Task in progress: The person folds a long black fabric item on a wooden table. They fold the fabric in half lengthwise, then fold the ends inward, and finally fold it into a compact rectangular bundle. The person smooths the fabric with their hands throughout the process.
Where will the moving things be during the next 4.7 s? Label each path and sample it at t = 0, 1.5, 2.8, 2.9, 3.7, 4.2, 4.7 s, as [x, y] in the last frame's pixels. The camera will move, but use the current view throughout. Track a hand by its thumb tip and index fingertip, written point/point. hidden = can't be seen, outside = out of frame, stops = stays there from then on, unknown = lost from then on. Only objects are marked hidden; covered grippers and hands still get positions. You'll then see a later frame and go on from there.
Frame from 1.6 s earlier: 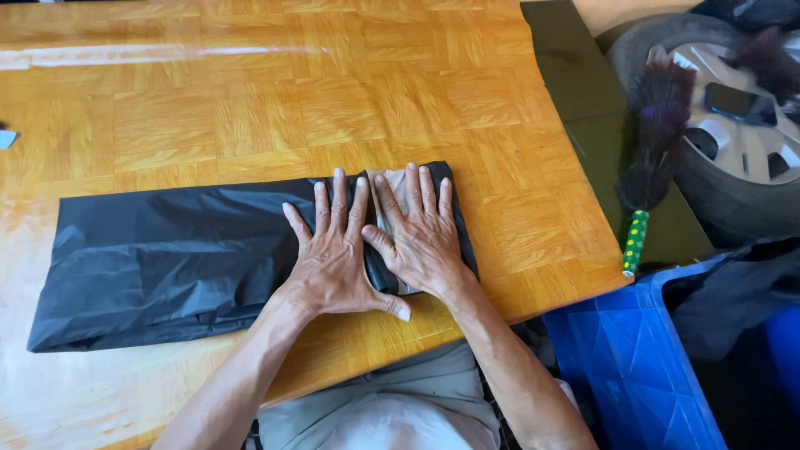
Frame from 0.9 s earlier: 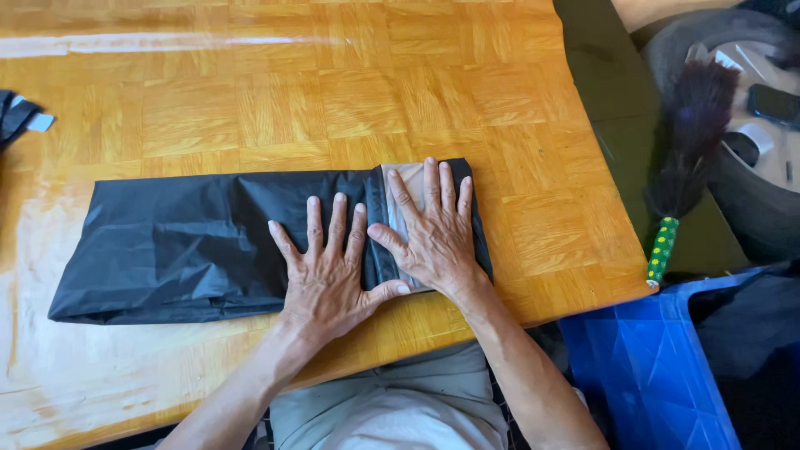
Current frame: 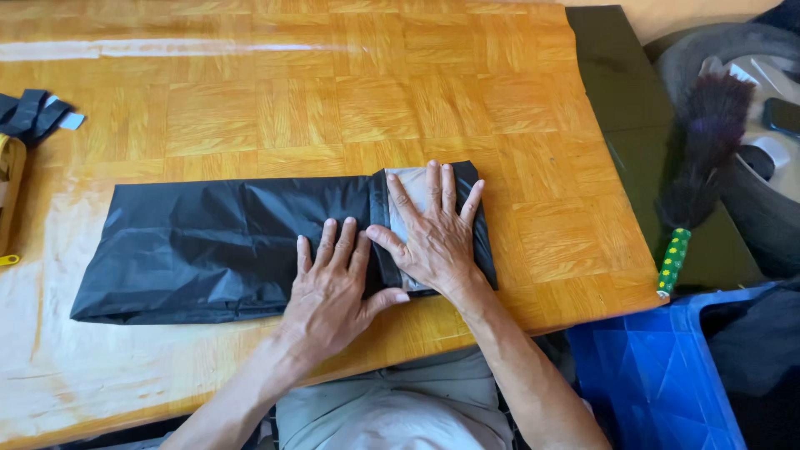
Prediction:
long black fabric with a silver reflective band: [285, 246] [278, 243] [300, 241] [302, 240] [295, 237] [305, 237] [316, 250]
left hand: [408, 299]/[364, 236] [403, 272]/[393, 200] [310, 245]/[260, 188] [311, 246]/[261, 188] [331, 268]/[258, 192] [323, 273]/[233, 202] [176, 218]/[133, 223]
right hand: [369, 234]/[390, 175] [413, 201]/[426, 152] [371, 222]/[392, 174] [371, 222]/[392, 173] [354, 249]/[395, 171] [355, 253]/[395, 167] [350, 259]/[380, 176]

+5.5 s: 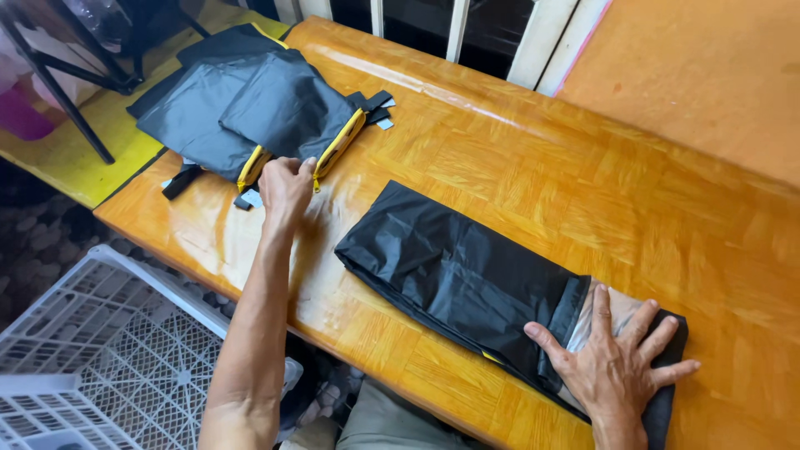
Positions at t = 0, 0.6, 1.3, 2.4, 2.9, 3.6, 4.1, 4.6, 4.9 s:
long black fabric with a silver reflective band: [506, 297] [503, 305] [498, 299] [499, 295] [500, 295] [503, 296] [505, 295] [492, 294] [490, 293]
black pouch with a yellow zipper: [290, 112] [475, 139] [681, 253] [673, 246] [670, 243] [656, 233] [670, 226] stops
left hand: [312, 160]/[301, 179] [458, 160]/[447, 151] [595, 262]/[601, 247] [596, 261]/[599, 247] [599, 260]/[602, 248] [587, 235]/[595, 223] [603, 275]/[583, 259] [585, 316]/[572, 304] [579, 314]/[570, 308]
right hand: [531, 329]/[600, 287] [533, 335]/[610, 289] [542, 335]/[621, 290] [548, 329]/[625, 290] [553, 332]/[627, 292] [554, 334]/[628, 293] [553, 335]/[629, 294] [556, 343]/[634, 294] [555, 341]/[632, 294]

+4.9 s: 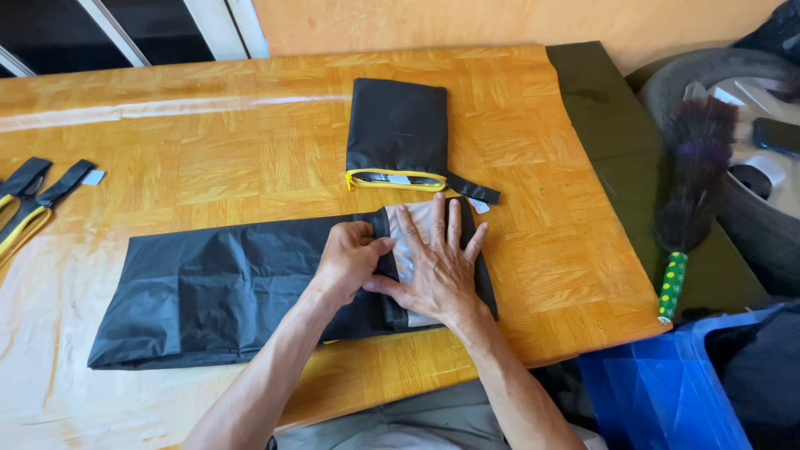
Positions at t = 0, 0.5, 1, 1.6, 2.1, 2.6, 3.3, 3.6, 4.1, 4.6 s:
long black fabric with a silver reflective band: [298, 283] [298, 281] [303, 280] [306, 283] [306, 284] [307, 284] [312, 282] [317, 285] stops
black pouch with a yellow zipper: [398, 131] [398, 131] [398, 131] [398, 131] [398, 131] [398, 131] [400, 133] [414, 149] stops
left hand: [387, 244]/[383, 242] [395, 243]/[386, 237] [404, 243]/[394, 239] [401, 266]/[383, 239] [408, 305]/[397, 269] [414, 317]/[400, 267] [363, 154]/[364, 176] [381, 169]/[378, 201] [390, 185]/[386, 189] [399, 201]/[377, 175]
right hand: [366, 288]/[401, 207] [370, 288]/[404, 209] [381, 286]/[413, 208] [392, 288]/[420, 209] [388, 286]/[421, 207] [390, 285]/[420, 211] [387, 284]/[419, 210] [387, 282]/[420, 209] [387, 283]/[437, 219] [387, 282]/[437, 217]

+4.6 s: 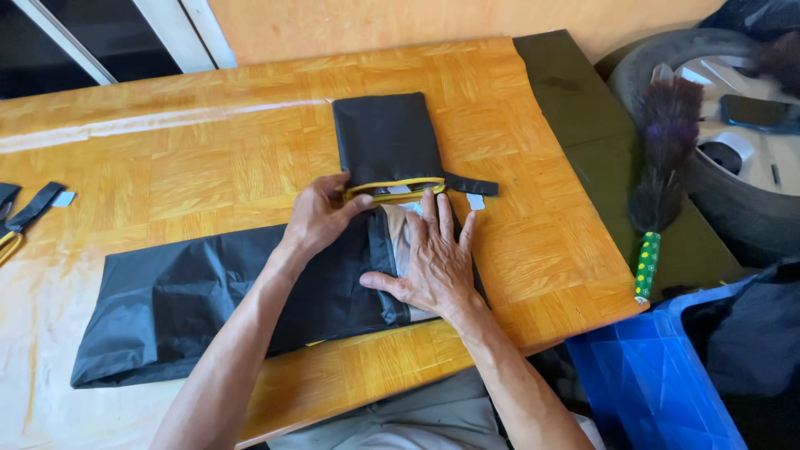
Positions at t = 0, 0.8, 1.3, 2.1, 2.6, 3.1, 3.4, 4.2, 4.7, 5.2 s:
long black fabric with a silver reflective band: [292, 288] [285, 286] [278, 288] [277, 285] [275, 285] [277, 285] [279, 285] [277, 290] [274, 289] [256, 291]
left hand: [371, 202]/[350, 178] [383, 255]/[383, 237] [383, 255]/[383, 237] [378, 257]/[383, 235] [365, 251]/[371, 222] [367, 268]/[389, 240] [400, 281]/[388, 234] [392, 300]/[382, 235] [390, 295]/[379, 235] [343, 271]/[368, 235]
right hand: [362, 283]/[409, 215] [370, 288]/[411, 216] [446, 192]/[447, 188] [371, 256]/[414, 213] [366, 272]/[399, 212] [369, 273]/[397, 214] [382, 279]/[399, 213] [380, 278]/[426, 200] [468, 308]/[484, 295] [376, 300]/[381, 304]

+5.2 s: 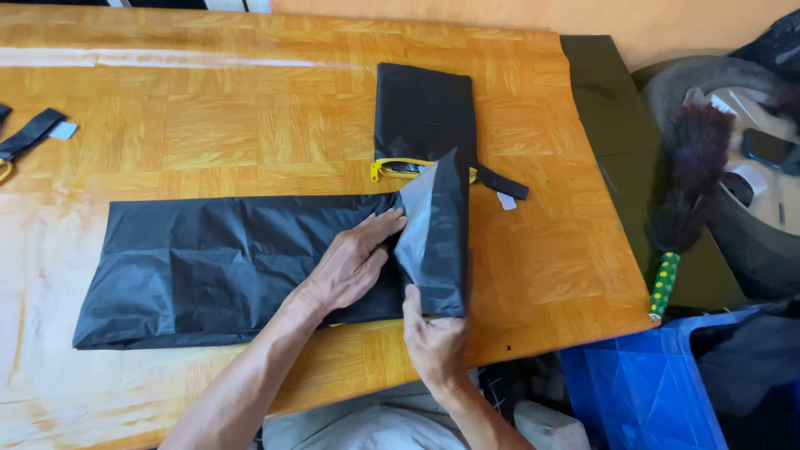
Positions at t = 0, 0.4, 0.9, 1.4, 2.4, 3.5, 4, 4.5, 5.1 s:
long black fabric with a silver reflective band: [285, 262] [256, 266] [254, 267] [321, 281] [331, 283] stops
left hand: [376, 252]/[407, 218] [364, 244]/[372, 219] [325, 230]/[313, 241] [385, 243]/[373, 260] [367, 296]/[361, 268] [382, 310]/[367, 281] [391, 319]/[368, 285] [403, 335]/[374, 287] [405, 384]/[389, 352]
right hand: [411, 286]/[414, 291] [402, 325]/[379, 259] [366, 299]/[334, 266] [390, 277]/[416, 217] [377, 276]/[402, 213] [370, 274]/[393, 211] [371, 276]/[392, 212] [368, 280]/[388, 212] [364, 285]/[385, 215]

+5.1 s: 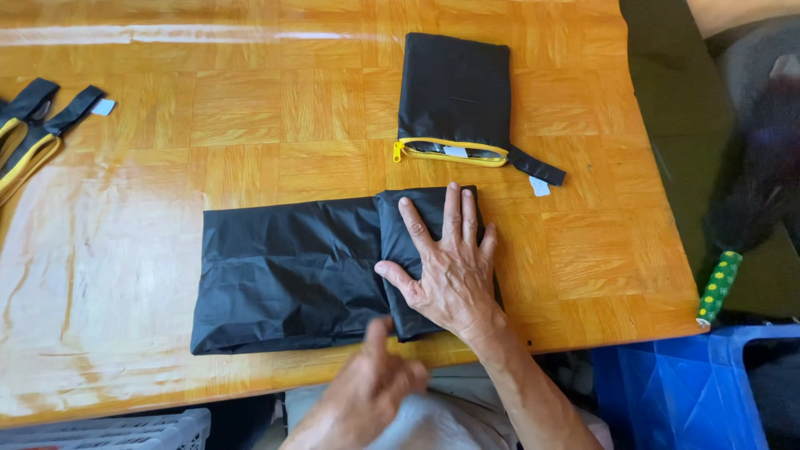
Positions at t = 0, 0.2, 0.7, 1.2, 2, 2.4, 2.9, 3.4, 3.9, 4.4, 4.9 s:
long black fabric with a silver reflective band: [346, 269] [348, 266] [396, 242] stops
left hand: [414, 372]/[401, 338] [392, 325]/[373, 267] [415, 320]/[417, 237] [405, 324]/[408, 264] [430, 168]/[427, 165] [415, 172]/[413, 152] [421, 240]/[433, 221] [433, 252]/[432, 223] [433, 254]/[432, 222] [433, 270]/[430, 218] [432, 278]/[422, 186]
right hand: [379, 269]/[403, 198] [382, 267]/[405, 198] [421, 242]/[452, 180] [421, 241]/[435, 182] [418, 239]/[432, 185] [413, 243]/[433, 186] [415, 252]/[442, 183] [508, 165]/[521, 163] [465, 187]/[493, 148] [432, 217]/[443, 173] [419, 233]/[435, 179]

